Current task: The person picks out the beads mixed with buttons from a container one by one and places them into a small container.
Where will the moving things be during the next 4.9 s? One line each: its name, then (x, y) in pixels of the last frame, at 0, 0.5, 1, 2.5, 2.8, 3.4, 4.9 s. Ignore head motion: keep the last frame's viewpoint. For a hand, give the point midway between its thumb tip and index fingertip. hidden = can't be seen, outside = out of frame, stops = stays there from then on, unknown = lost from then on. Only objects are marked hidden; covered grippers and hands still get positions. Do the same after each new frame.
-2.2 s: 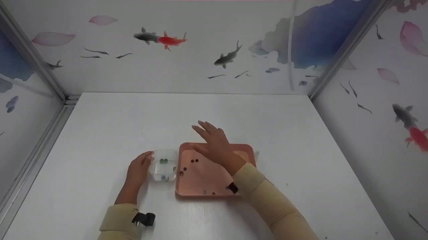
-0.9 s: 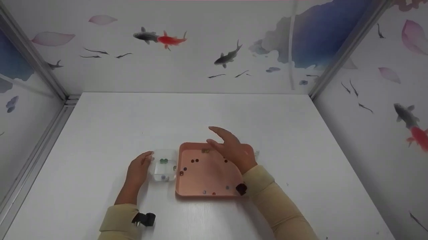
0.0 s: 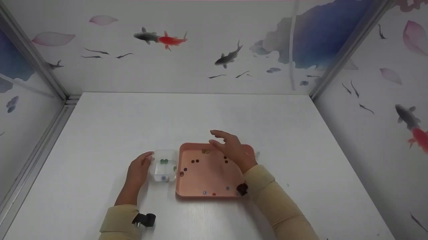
right hand: (213, 137) (213, 138) (213, 140) (211, 148) (211, 149) stops

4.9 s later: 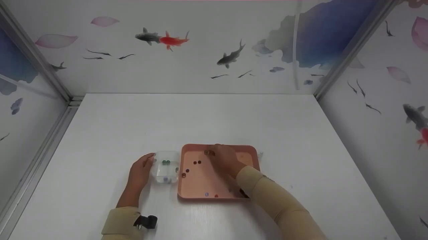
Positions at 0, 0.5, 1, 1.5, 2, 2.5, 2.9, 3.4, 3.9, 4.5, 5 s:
clear green-tinted glass bead: (210, 153) (210, 152) (210, 153) (210, 153) (209, 149) (213, 144) (212, 143) (210, 142) (207, 142) (201, 142) (195, 144)
right hand: (211, 152) (210, 152) (210, 151) (212, 153) (211, 149) (214, 144) (214, 142) (213, 141) (210, 141) (204, 141) (197, 143)

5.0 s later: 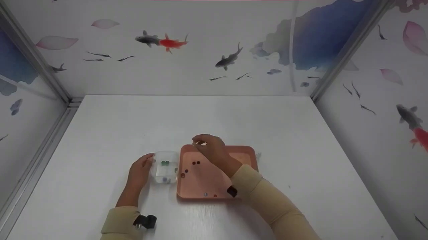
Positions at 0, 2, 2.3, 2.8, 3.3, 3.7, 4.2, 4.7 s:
clear green-tinted glass bead: (194, 144) (168, 160) (167, 161) (166, 163) (166, 163) (166, 165) (167, 175) (167, 175)
right hand: (196, 143) (172, 161) (171, 162) (170, 163) (169, 164) (169, 166) (168, 165) (166, 163)

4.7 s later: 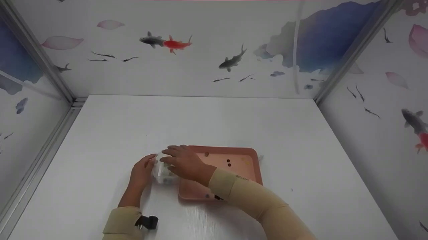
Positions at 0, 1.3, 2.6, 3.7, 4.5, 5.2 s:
right hand: (169, 164) (175, 156) (193, 146) (203, 142) (206, 142) (208, 144)

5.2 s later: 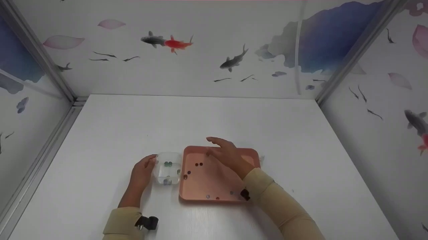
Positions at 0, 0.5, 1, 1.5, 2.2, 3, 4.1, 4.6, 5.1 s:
right hand: (209, 144) (210, 146) (209, 149) (208, 152) (209, 154) (208, 155) (209, 157) (208, 155) (208, 153)

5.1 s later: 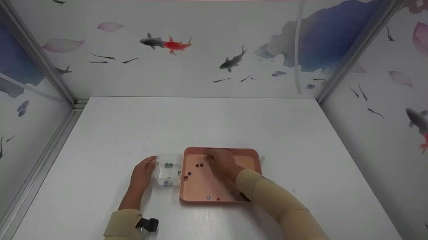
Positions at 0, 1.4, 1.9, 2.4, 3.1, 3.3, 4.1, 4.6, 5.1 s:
clear glass bead: (207, 157) (204, 151) (204, 148) (201, 146) (196, 145) (194, 145) (185, 149) (180, 153) (175, 158)
right hand: (209, 154) (207, 152) (206, 148) (205, 146) (200, 144) (198, 144) (190, 148) (184, 153) (178, 159)

